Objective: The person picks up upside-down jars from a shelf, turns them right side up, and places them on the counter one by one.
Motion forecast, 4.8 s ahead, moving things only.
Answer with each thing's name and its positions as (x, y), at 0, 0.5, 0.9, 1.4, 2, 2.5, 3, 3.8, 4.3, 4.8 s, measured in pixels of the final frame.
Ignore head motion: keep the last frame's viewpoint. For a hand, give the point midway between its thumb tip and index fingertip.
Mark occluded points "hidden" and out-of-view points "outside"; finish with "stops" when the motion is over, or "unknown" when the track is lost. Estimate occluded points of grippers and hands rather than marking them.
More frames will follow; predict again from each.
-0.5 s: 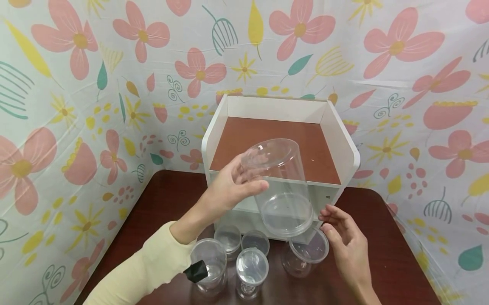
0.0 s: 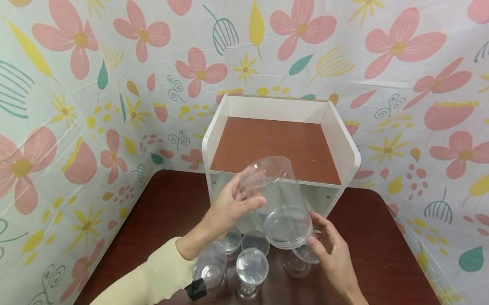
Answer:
large clear plastic jar with lid: (277, 203) (279, 210) (279, 213) (283, 217) (294, 226) (306, 226) (313, 229) (318, 238) (325, 245) (320, 262)
left hand: (270, 181) (270, 187) (270, 192) (266, 198) (241, 198) (216, 189) (219, 179) (225, 177) stops
right hand: (317, 224) (298, 235) (297, 238) (307, 235) (329, 230) (340, 231) (353, 226) (359, 228) (360, 232) (342, 253)

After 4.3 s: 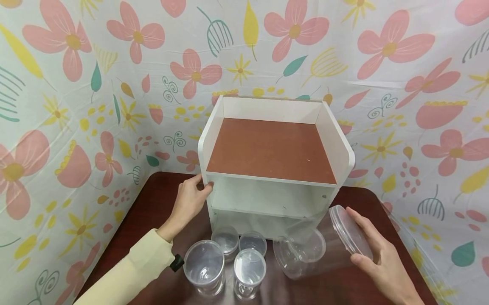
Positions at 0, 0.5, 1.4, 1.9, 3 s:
large clear plastic jar with lid: (321, 243) (316, 260) (303, 277) (295, 284) (289, 290)
right hand: (355, 230) (337, 251) (315, 270) (309, 279) (301, 284)

